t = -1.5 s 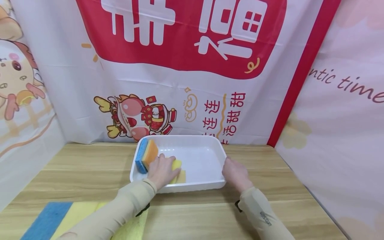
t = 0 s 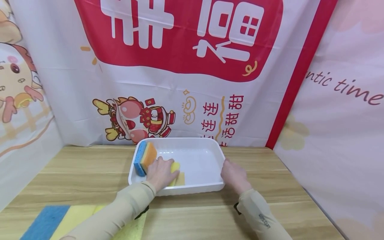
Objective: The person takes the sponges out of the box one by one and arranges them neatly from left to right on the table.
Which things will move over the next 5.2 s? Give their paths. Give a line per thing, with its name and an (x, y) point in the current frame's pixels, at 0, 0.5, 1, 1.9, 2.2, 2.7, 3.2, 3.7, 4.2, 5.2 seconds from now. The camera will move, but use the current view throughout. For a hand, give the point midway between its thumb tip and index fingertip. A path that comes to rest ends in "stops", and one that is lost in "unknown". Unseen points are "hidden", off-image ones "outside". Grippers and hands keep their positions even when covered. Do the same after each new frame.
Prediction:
bright yellow sponge: (174, 172) (174, 172) (174, 172) (174, 171) (175, 168) (175, 166) (173, 168) (171, 180) (168, 198) (165, 219)
left hand: (174, 167) (174, 166) (174, 166) (174, 164) (177, 158) (179, 151) (177, 152) (175, 162) (172, 177) (169, 196)

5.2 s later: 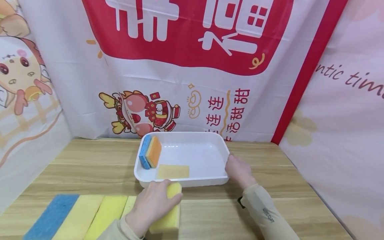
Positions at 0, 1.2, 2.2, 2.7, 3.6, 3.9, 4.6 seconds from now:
bright yellow sponge: (169, 211) (165, 221) (165, 222) stops
left hand: (174, 189) (171, 202) (170, 200) (170, 206) (167, 208) stops

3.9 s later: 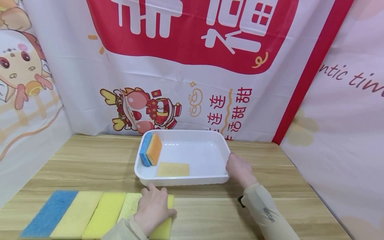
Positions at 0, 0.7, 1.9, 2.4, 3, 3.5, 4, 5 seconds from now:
left hand: (167, 207) (166, 207) (168, 205) (167, 189) (176, 158) (181, 167) (179, 170) (179, 172)

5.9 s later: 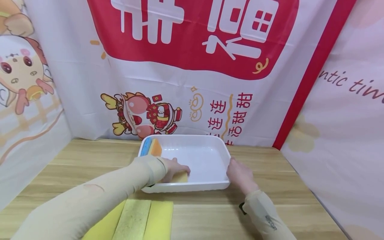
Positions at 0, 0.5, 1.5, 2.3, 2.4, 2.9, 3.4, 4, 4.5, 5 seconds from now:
tan sponge: (179, 177) (179, 177) (179, 177) (178, 168) (178, 164) (185, 154) (184, 168) (183, 197) (183, 216) (186, 218)
left hand: (176, 179) (175, 178) (175, 178) (181, 164) (181, 159) (188, 148) (184, 157) (184, 189) (184, 206) (186, 204)

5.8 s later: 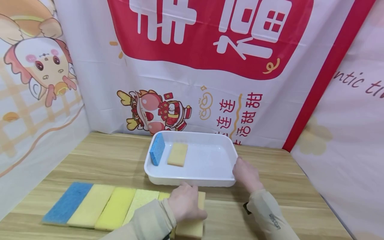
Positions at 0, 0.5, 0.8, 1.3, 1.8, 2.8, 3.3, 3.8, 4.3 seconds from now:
left hand: (196, 204) (195, 203) (193, 206) (191, 204) (191, 205) (185, 181) (183, 149) (185, 139) (186, 144)

